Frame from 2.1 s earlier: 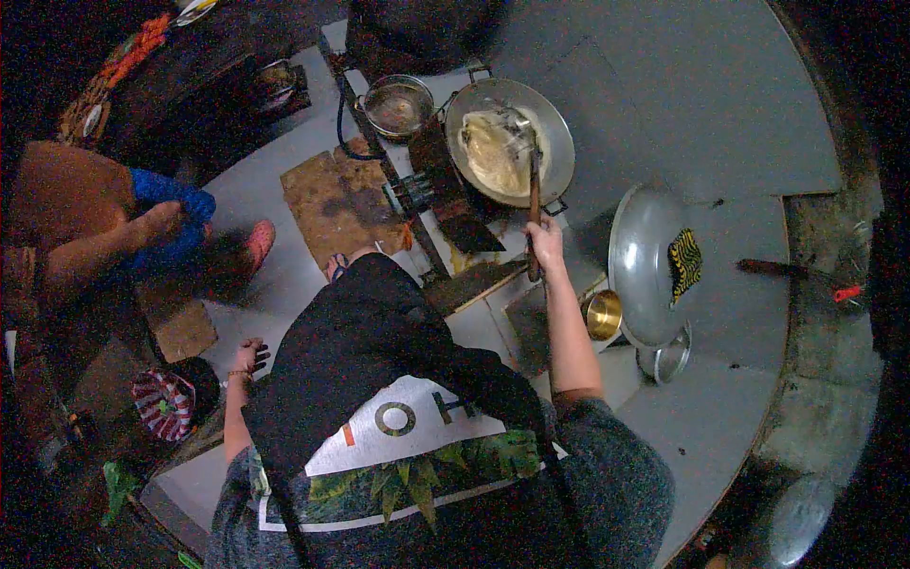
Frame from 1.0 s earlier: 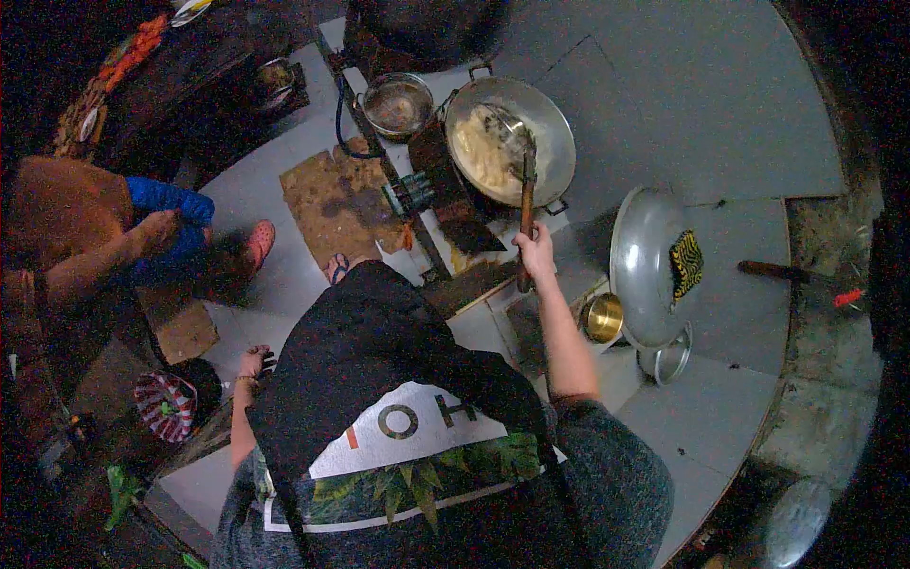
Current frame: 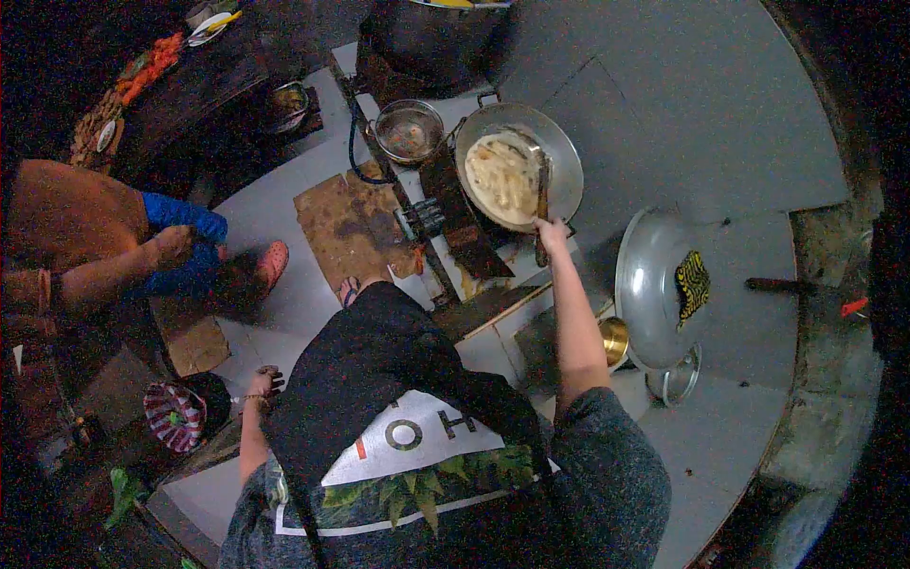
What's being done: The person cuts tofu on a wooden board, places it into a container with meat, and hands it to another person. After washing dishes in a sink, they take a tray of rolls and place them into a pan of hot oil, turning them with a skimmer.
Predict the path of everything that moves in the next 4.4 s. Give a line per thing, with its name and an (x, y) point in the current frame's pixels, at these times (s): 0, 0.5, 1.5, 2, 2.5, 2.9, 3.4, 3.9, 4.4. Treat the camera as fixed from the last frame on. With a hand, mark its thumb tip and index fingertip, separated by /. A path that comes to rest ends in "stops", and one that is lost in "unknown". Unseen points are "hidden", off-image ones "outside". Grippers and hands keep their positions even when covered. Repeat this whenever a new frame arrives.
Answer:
metal skimmer with wooden handle: (543, 188) (527, 213) (563, 182) (531, 202) (533, 216) (559, 195) (539, 199) (535, 213) (542, 204)
right hand: (536, 217)/(546, 214) (523, 260)/(538, 247) (554, 206)/(568, 202) (526, 244)/(535, 238) (536, 276)/(544, 262) (545, 218)/(560, 212) (532, 232)/(547, 224) (524, 264)/(542, 246) (535, 242)/(544, 233)

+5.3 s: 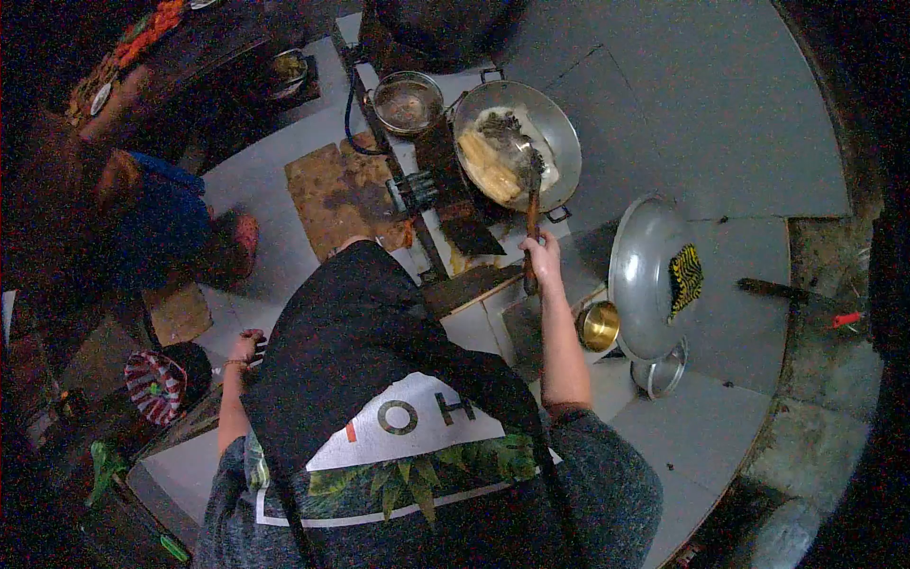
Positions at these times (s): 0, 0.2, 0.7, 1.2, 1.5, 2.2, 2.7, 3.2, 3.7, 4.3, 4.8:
metal skimmer with wooden handle: (533, 196) (538, 198) (546, 172) (534, 183) (533, 197) (554, 185) (536, 180) (535, 197) (535, 189) (537, 178) (536, 205)
right hand: (525, 238)/(539, 227) (525, 245)/(540, 230) (534, 200)/(548, 192) (526, 217)/(540, 209) (523, 244)/(540, 228) (538, 206)/(556, 199) (528, 208)/(536, 202) (522, 246)/(539, 228) (529, 227)/(536, 215) (528, 204)/(539, 200) (525, 248)/(544, 229)

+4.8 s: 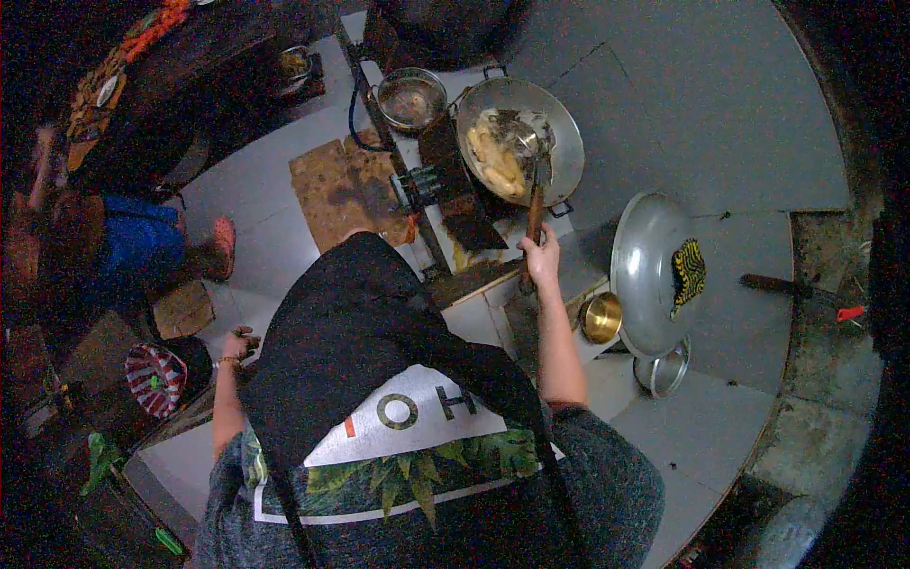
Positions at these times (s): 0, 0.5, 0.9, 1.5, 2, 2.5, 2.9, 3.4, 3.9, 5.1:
metal skimmer with wooden handle: (536, 196) (544, 181) (547, 170) (534, 191) (546, 184) (540, 173) (539, 192) (536, 191) (553, 171) (541, 181)
right hand: (525, 238)/(545, 220) (540, 219)/(550, 208) (542, 189)/(553, 187) (523, 233)/(539, 215) (546, 223)/(550, 211) (536, 203)/(547, 195) (533, 236)/(543, 220) (541, 239)/(548, 223) (546, 188)/(560, 185) (542, 217)/(544, 208)

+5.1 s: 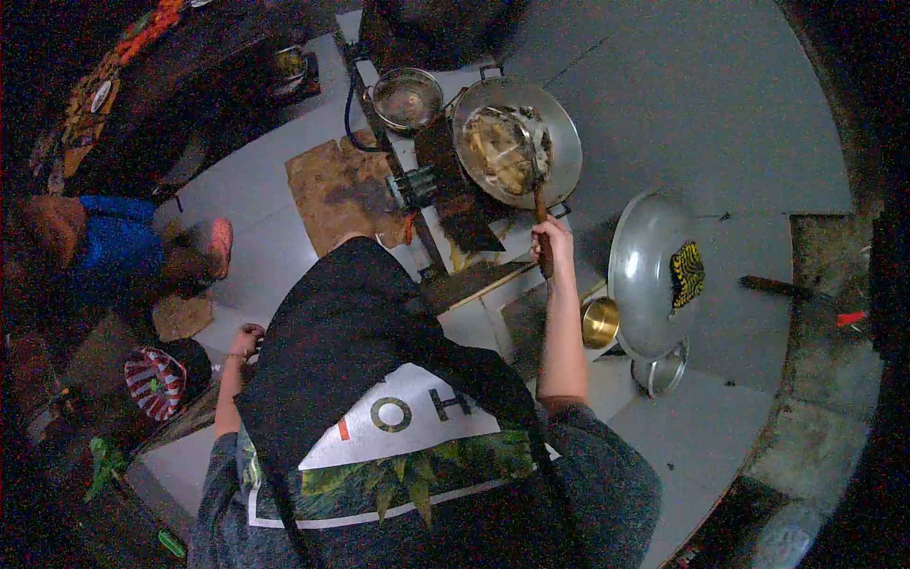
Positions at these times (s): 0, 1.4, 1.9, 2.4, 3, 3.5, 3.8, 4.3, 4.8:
metal skimmer with wooden handle: (537, 185) (538, 199) (546, 169) (529, 179) (529, 198) (546, 163) (537, 165) (521, 191) (532, 194)
left hand: (260, 323)/(262, 324) (260, 326)/(262, 328) (260, 323)/(261, 325) (257, 325)/(259, 324) (250, 334)/(247, 326) (239, 321)/(236, 325) (241, 329)/(236, 333) (246, 327)/(242, 334) (246, 324)/(246, 328)
right hand: (539, 222)/(541, 212) (538, 249)/(546, 228) (530, 194)/(548, 182) (524, 214)/(539, 201) (526, 245)/(539, 225) (532, 181)/(547, 172) (528, 184)/(540, 179) (513, 226)/(529, 204) (537, 233)/(544, 216)

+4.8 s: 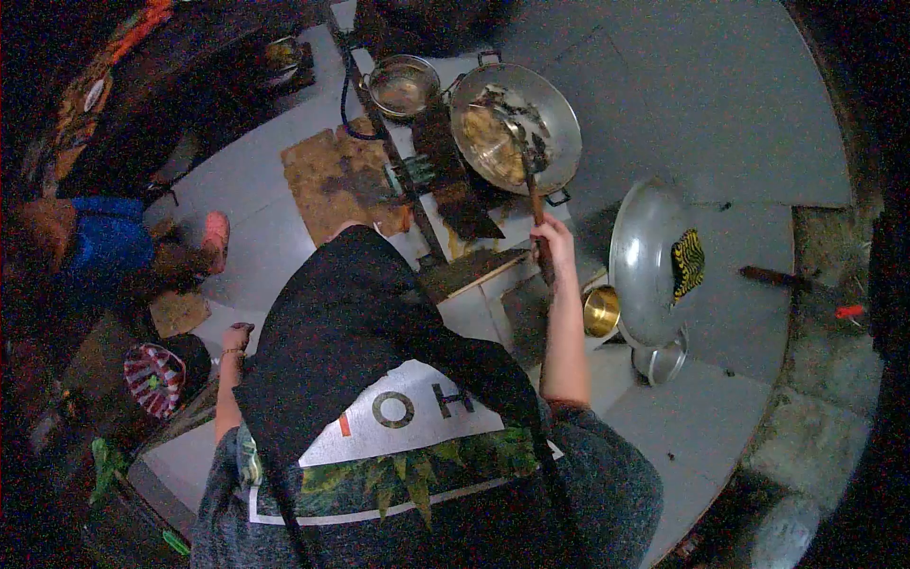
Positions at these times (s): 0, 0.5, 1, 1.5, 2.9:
metal skimmer with wooden handle: (532, 185) (550, 155) (528, 179) (547, 194) (541, 190)
right hand: (537, 224)/(544, 207) (540, 169)/(557, 163) (526, 214)/(535, 197) (552, 242)/(556, 223) (547, 241)/(550, 221)

